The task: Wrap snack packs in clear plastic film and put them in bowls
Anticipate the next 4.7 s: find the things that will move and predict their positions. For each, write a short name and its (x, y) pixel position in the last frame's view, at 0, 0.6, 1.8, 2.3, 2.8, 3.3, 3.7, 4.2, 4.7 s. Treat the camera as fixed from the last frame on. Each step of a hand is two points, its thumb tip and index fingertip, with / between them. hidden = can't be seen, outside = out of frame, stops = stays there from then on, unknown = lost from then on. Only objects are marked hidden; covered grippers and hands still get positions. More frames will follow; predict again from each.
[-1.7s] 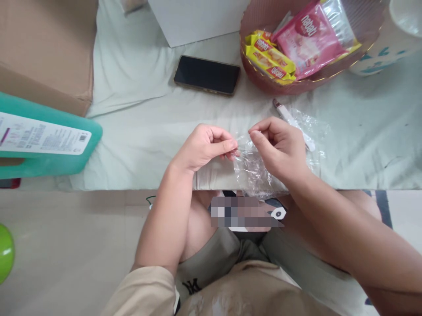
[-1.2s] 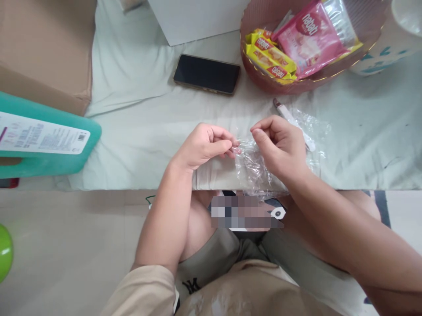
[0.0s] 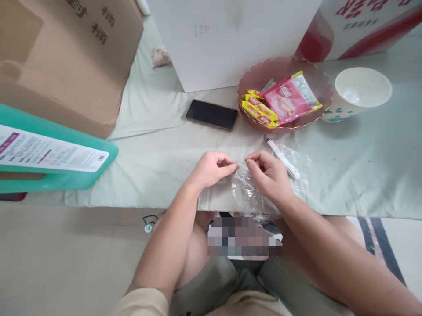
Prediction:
left hand: (240, 170)/(234, 172) (232, 170)/(231, 173) (240, 168)/(236, 173) (239, 161)/(232, 160) (250, 165)/(239, 161) (245, 165)/(239, 163) (243, 163)/(242, 164) (239, 162)/(237, 165) (246, 157)/(240, 161)
right hand: (247, 162)/(245, 166) (244, 163)/(244, 168) (250, 161)/(251, 166) (254, 159)/(254, 164) (246, 162)/(245, 156) (247, 161)/(243, 165) (246, 161)/(241, 166) stops

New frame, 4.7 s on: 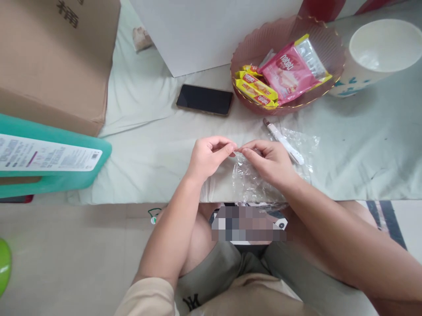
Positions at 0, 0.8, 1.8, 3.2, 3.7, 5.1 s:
clear plastic film sheet: (260, 182) (260, 183) (260, 180) (234, 160) (235, 155) (264, 149)
left hand: (242, 145)/(236, 150) (233, 157)/(239, 159) (238, 161)/(228, 171) (190, 122)/(187, 136) (181, 117)/(184, 131) (204, 143)/(199, 148)
right hand: (240, 150)/(237, 157) (241, 150)/(239, 157) (242, 148)/(241, 155) (276, 142)/(274, 142) (292, 134)/(299, 110) (317, 121)/(332, 118)

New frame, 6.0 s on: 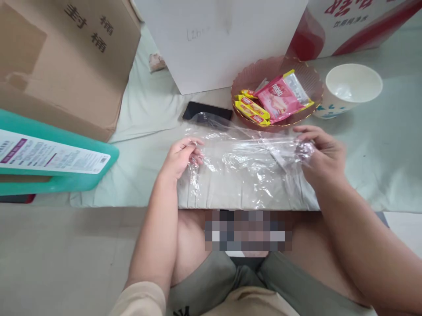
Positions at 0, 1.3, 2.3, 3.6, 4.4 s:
clear plastic film sheet: (244, 162) (236, 174) (223, 173) (239, 188) (245, 180)
black smartphone: (208, 114) (208, 114) (216, 113) (209, 113) (209, 113)
left hand: (199, 146)/(200, 144) (194, 127)/(195, 122) (213, 124)/(216, 101) (188, 183)/(194, 178) (208, 160)/(201, 138)

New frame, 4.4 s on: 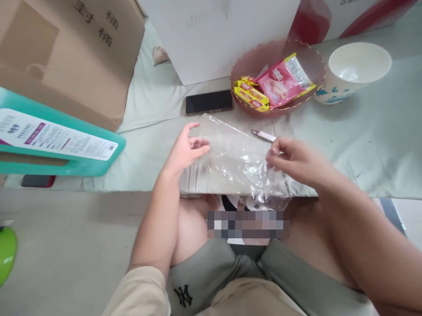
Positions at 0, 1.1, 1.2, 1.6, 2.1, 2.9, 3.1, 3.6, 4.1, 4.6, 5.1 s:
clear plastic film sheet: (241, 162) (241, 146) (240, 138) (244, 146) (244, 138) (242, 140) (237, 142) (238, 155) (261, 113) (378, 61) hidden
left hand: (206, 146)/(200, 125) (231, 133)/(230, 129) (227, 131)/(227, 129) (221, 134)/(223, 135) (229, 136)/(225, 125) (218, 129)/(215, 127) (215, 124)/(216, 133) (211, 132)/(218, 117) (264, 111)/(256, 108) (334, 72)/(355, 67) (366, 56)/(380, 49)
right hand: (265, 163)/(271, 162) (256, 138)/(254, 139) (260, 136)/(259, 143) (280, 125)/(270, 122) (262, 128)/(269, 128) (262, 132)/(261, 132) (270, 133)/(263, 144) (246, 162)/(252, 168) (273, 132)/(269, 125) (271, 135)/(269, 131) (278, 131)/(276, 132)

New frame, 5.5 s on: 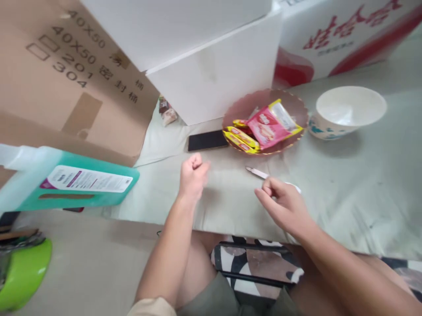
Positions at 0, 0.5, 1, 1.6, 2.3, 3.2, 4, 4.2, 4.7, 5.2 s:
white utility knife: (267, 176) hidden hidden hidden hidden (246, 174) (265, 172) (272, 171) (278, 172) (278, 172)
beige snack pack: (169, 117) (169, 117) (176, 120) (171, 143) (241, 182) (224, 168) (220, 172) (221, 175) (230, 182) (245, 184)
clear plastic film sheet: (169, 117) (169, 117) (176, 120) (171, 143) (241, 182) (224, 168) (220, 172) (221, 175) (238, 187) (237, 183)
left hand: (213, 162)/(194, 169) (171, 160)/(167, 170) (163, 158)/(161, 169) (148, 161)/(147, 174) (225, 182)/(235, 169) (220, 167)/(217, 161) (210, 167)/(208, 166) (211, 169)/(210, 171) (230, 186)/(230, 176) (199, 169)/(198, 167)
right hand: (255, 191)/(272, 201) (167, 158)/(170, 164) (160, 121)/(166, 107) (160, 150)/(166, 141) (233, 180)/(228, 168) (248, 181)/(246, 182) (264, 177)/(263, 170) (272, 176)/(272, 171) (256, 196)/(249, 199) (295, 183)/(282, 185)

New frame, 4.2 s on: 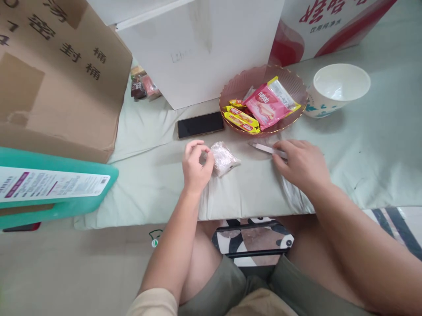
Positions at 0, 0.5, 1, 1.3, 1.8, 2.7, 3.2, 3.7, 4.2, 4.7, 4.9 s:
beige snack pack: (223, 159) (233, 166) (248, 166) (245, 166) (248, 170) (239, 166) (241, 173) (265, 138) (274, 106) stops
clear plastic film sheet: (223, 159) (241, 170) (240, 166) (244, 167) (246, 170) (238, 185) (227, 177) (230, 183) (239, 178) (239, 184) (238, 184)
left hand: (211, 154)/(210, 156) (233, 169)/(232, 159) (195, 156)/(194, 154) (227, 164)/(228, 161) (223, 186)/(223, 192) (214, 152)/(214, 159) (197, 148)/(198, 151) (189, 149)/(191, 152) (198, 149)/(198, 155) (208, 154)/(204, 157) (207, 154)/(203, 157)
right hand: (274, 155)/(271, 150) (261, 176)/(254, 180) (296, 158)/(284, 162) (264, 166)/(255, 151) (272, 191)/(269, 190) (247, 178)/(237, 171) (247, 177)/(248, 170) (277, 139)/(260, 147) (296, 111)/(294, 99) (270, 152)/(279, 130) (269, 151)/(275, 138)

